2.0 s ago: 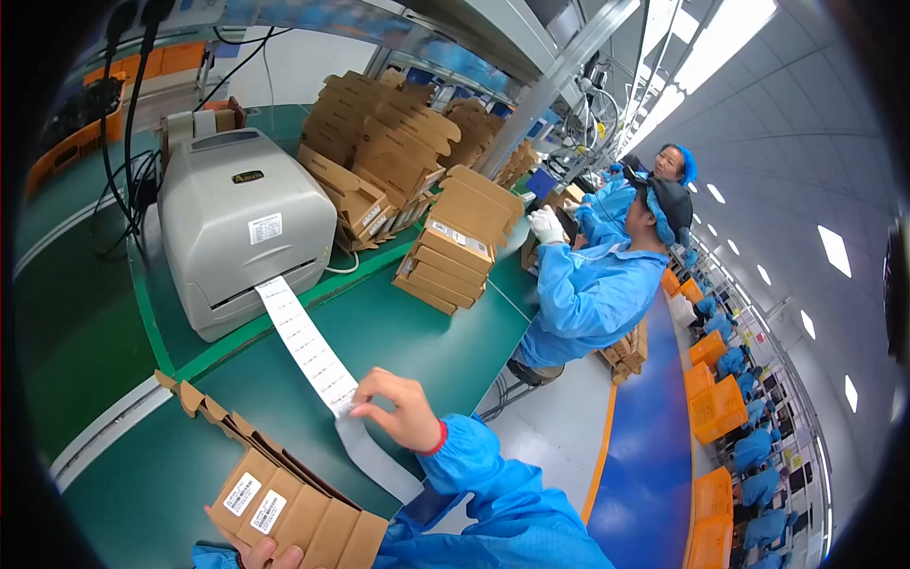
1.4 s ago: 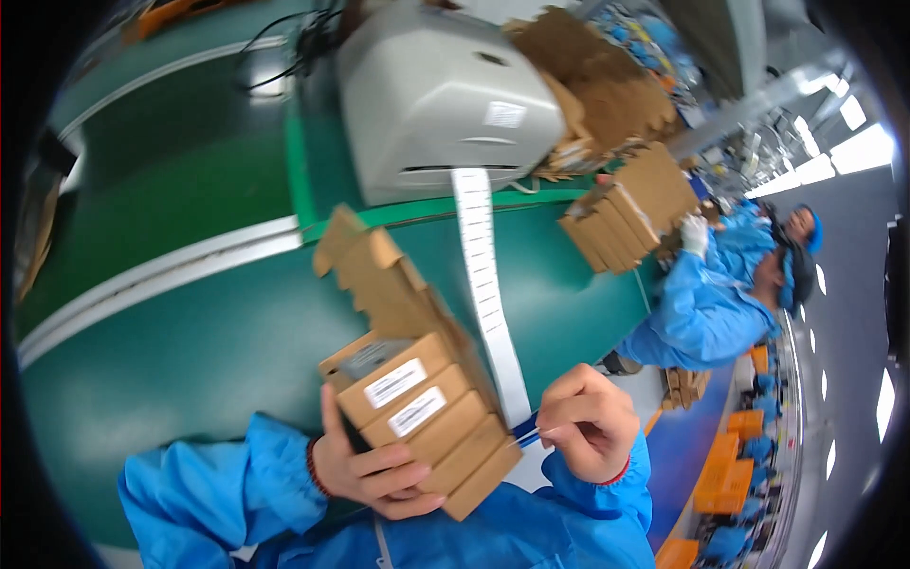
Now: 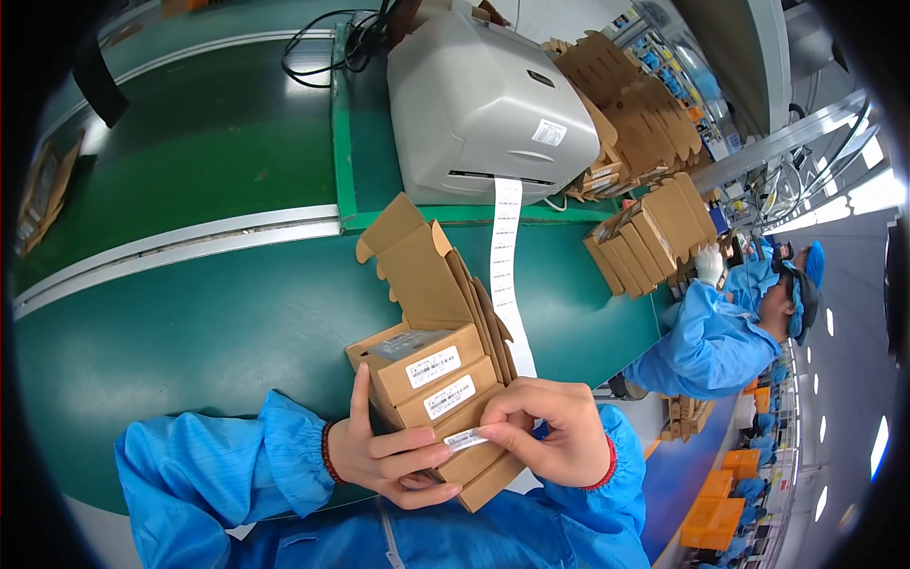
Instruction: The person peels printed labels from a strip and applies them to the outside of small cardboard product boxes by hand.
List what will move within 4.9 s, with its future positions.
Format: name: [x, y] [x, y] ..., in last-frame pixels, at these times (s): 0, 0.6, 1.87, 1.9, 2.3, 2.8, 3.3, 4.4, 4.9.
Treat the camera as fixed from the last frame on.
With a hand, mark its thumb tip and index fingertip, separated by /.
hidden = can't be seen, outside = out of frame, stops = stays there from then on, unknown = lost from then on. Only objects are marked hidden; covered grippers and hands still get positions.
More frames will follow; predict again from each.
stack of open cardboard boxes: [438, 405] [433, 403] [417, 374] [415, 367] [426, 390] [433, 408] [446, 411] [443, 408] [437, 410]
long white label strip: [503, 277] [503, 277] [478, 307] [480, 301] [498, 298] [505, 302] [531, 317] [512, 303] [504, 304]
white barcode label: [465, 440] [463, 434] [412, 398] [414, 393] [417, 410] [440, 428] [461, 432] [464, 438] [441, 430]
white barcode label: hidden hidden [484, 338] [486, 334] [503, 331] [513, 337] [537, 352] [490, 455] [463, 453]
left hand: [438, 481]/[457, 488] [434, 482]/[453, 480] [408, 486]/[411, 471] [406, 480]/[404, 459] [415, 484]/[421, 481] [423, 489]/[439, 485] [435, 489]/[453, 491] [436, 480]/[455, 491] [426, 488]/[442, 488]
right hand: [488, 428]/[494, 423] [478, 423]/[489, 414] [482, 344]/[485, 306] [483, 341]/[487, 312] [501, 336]/[508, 327] [511, 343]/[516, 321] [543, 363]/[549, 358] [489, 456]/[507, 434] [516, 329]/[524, 279]

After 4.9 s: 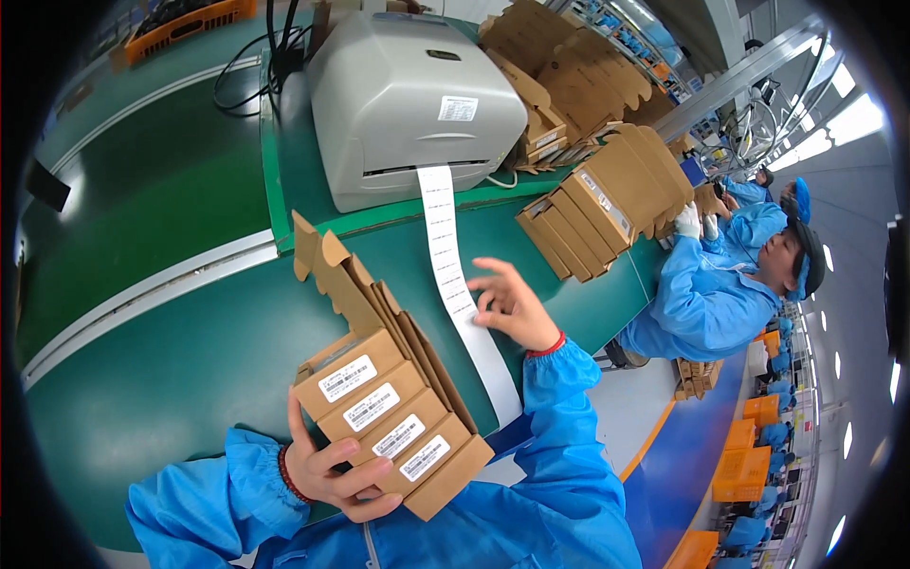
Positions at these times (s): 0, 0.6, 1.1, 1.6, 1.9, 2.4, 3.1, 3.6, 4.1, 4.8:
stack of open cardboard boxes: [391, 417] [375, 411] [375, 413] [374, 414] [372, 417] [397, 409] [394, 409] [395, 410] [397, 414] [412, 409]
long white label strip: [456, 296] [462, 300] [475, 301] [479, 301] [487, 292] [443, 306] stops
white barcode label: [398, 437] [366, 427] [366, 427] [366, 426] [365, 432] [411, 427] [410, 427] [408, 426] [411, 432] [429, 432]
white barcode label: [424, 458] [393, 449] [392, 449] [392, 449] [390, 454] [436, 449] [436, 450] [435, 449] [433, 457] [441, 455]
white barcode label: hidden [467, 327] [477, 346] [483, 350] [507, 348] [517, 474] [448, 487] [457, 475] [456, 482] hidden
left hand: [394, 497]/[403, 496] [375, 492]/[375, 485] [374, 493]/[374, 488] [374, 489]/[368, 485] [370, 493]/[368, 490] [401, 488]/[408, 486] [400, 489]/[406, 487] [401, 491]/[408, 484] [408, 460]/[412, 465] [429, 464]/[412, 461]
right hand: [477, 319]/[476, 265] [477, 324]/[480, 319] [494, 347]/[501, 343] [490, 350]/[501, 339] [517, 357]/[526, 347] [530, 440]/[533, 445] [457, 484]/[468, 470] [482, 441]/[491, 427] [465, 450]/[480, 438] [502, 506]/[510, 493]

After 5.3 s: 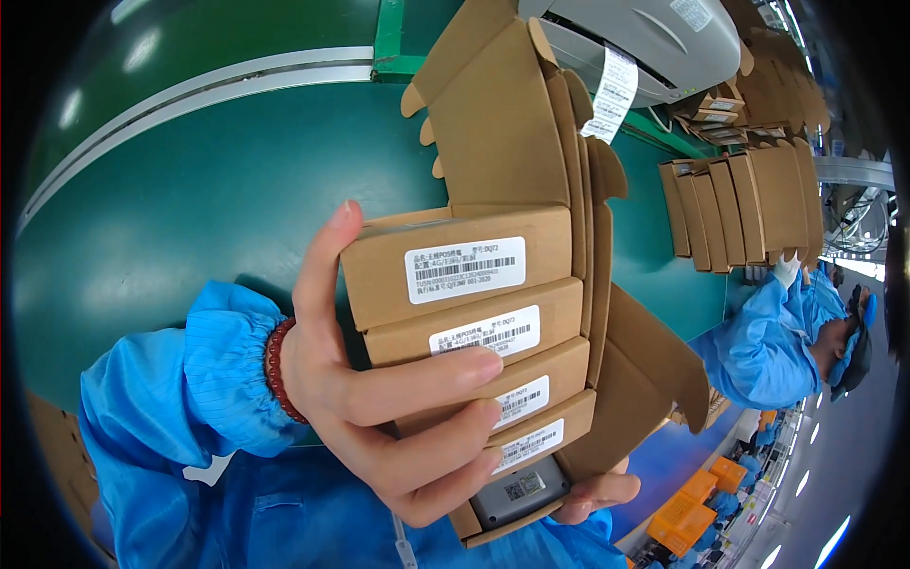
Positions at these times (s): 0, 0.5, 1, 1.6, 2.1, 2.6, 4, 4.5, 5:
stack of open cardboard boxes: [476, 349] [490, 354] [490, 348] [482, 350] hidden outside hidden hidden hidden
stack of open cardboard boxes: hidden hidden hidden hidden hidden [744, 225] [742, 243] [578, 421] [435, 444]
white barcode label: [518, 403] [512, 395] [534, 407] [520, 408] [452, 342] hidden hidden hidden hidden
white barcode label: [529, 445] [525, 441] [537, 452] [530, 447] [471, 389] hidden hidden hidden hidden
white barcode label: hidden [524, 490] [526, 490] [528, 491] [470, 455] hidden hidden hidden hidden
left hand: [496, 447]/[489, 450] [483, 432]/[486, 442] [494, 420]/[491, 452] [462, 471]/[485, 500] [406, 432]/[433, 475] [146, 90]/[108, 56] [408, 366]/[433, 360] [441, 477]/[469, 551] [374, 471]/[410, 527]
right hand: [576, 509]/[584, 488] [574, 435]/[587, 432] [596, 507]/[591, 480] [581, 448]/[583, 443] [425, 109]/[405, 77] outside [749, 279]/[749, 269] [685, 361]/[681, 328] [535, 471]/[545, 458]

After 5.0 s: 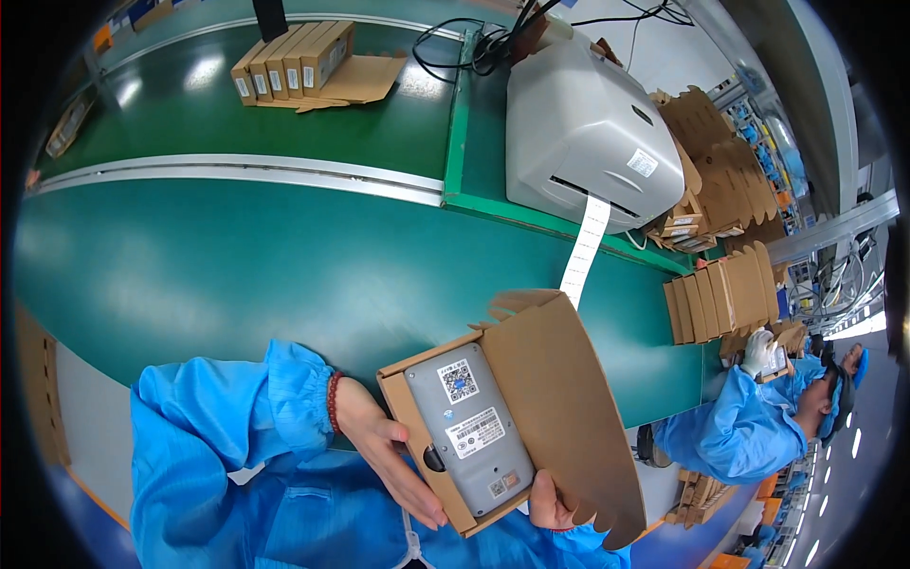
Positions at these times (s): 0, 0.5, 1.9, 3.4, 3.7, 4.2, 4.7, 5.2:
stack of open cardboard boxes: [469, 427] [523, 418] [502, 356] [509, 357] [508, 359] [515, 353] [502, 347] [514, 349]
long white label strip: [583, 256] [583, 256] [603, 317] [566, 312] [584, 322] [621, 313] [586, 249] [586, 249]
white barcode label: hidden hidden [601, 411] [497, 308] [488, 306] [505, 311] stops
white barcode label: hidden hidden hidden hidden [580, 389] [642, 418] [524, 339] [523, 329]
left hand: [403, 476]/[430, 516] [487, 511]/[525, 511] [460, 451]/[488, 407] [465, 451]/[498, 409] [466, 453]/[496, 407] [476, 451]/[507, 409] stops
right hand: [531, 472]/[539, 456] [572, 366]/[595, 268] [612, 416]/[617, 417] [555, 364]/[563, 316] [573, 395]/[585, 382] [649, 409]/[652, 405] [527, 340]/[534, 333] [555, 310]/[573, 302]

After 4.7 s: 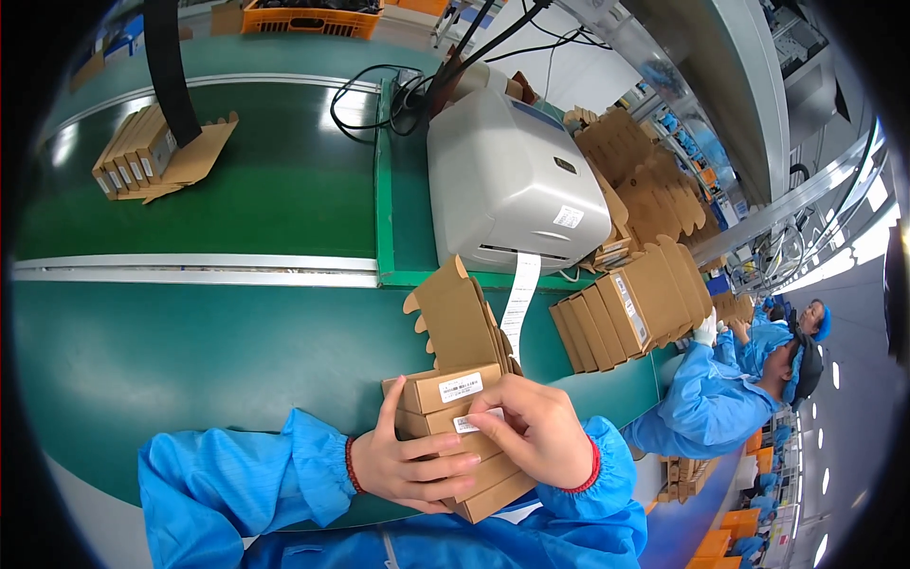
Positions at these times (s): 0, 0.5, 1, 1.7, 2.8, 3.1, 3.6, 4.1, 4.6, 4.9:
long white label strip: [518, 309] [518, 309] [518, 309] [518, 309] [518, 309] [518, 309] [516, 368] [532, 370] [547, 366] [550, 370]
white barcode label: [461, 387] [456, 384] [448, 383] [457, 384] [460, 382] [461, 381] [457, 379] [440, 374] stops
white barcode label: [476, 421] [474, 411] [470, 411] [469, 413] [473, 415] [473, 414] [467, 410] [451, 406] stops
white barcode label: hidden hidden hidden hidden hidden hidden hidden [532, 420] [543, 445] [553, 450]
right hand: [480, 421]/[485, 414] [501, 387]/[517, 377] [511, 408]/[507, 402] [494, 406]/[501, 399] [493, 408]/[494, 409] [487, 407]/[495, 404] [517, 353]/[544, 303] [532, 426]/[542, 417] [550, 444]/[556, 443] [567, 453]/[570, 450]

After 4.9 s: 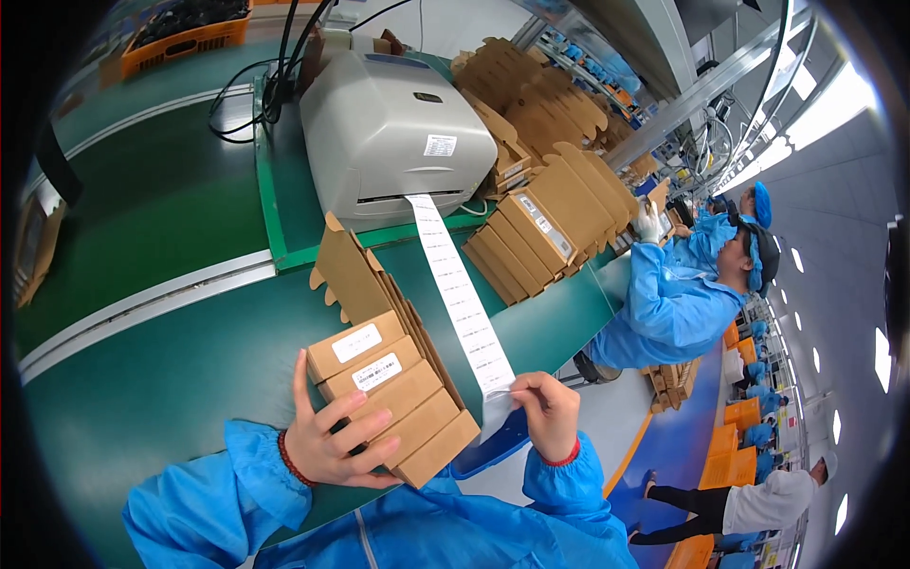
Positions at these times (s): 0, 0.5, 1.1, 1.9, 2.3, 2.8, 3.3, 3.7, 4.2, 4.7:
long white label strip: [465, 309] [392, 269] [392, 269] [457, 302] [466, 303] [420, 295] [420, 295] [428, 315] [458, 313] [468, 325]
white barcode label: [502, 393] [448, 404] [396, 398] [387, 405] [384, 403] [402, 398] [395, 395] [382, 395] [377, 397] [390, 395]
white barcode label: hidden hidden hidden [480, 371] [500, 383] [420, 441] [409, 432] [403, 425] [398, 427] [412, 428]
white barcode label: hidden hidden hidden hidden hidden hidden hidden hidden [475, 380] [512, 436]
right hand: [519, 391]/[519, 387] [469, 390]/[474, 387] [408, 378]/[421, 355] [478, 385]/[478, 355] [501, 394]/[509, 382] [427, 435]/[432, 427] [406, 432]/[429, 422] [436, 322]/[448, 262] [486, 385]/[491, 374] [524, 429]/[519, 432]

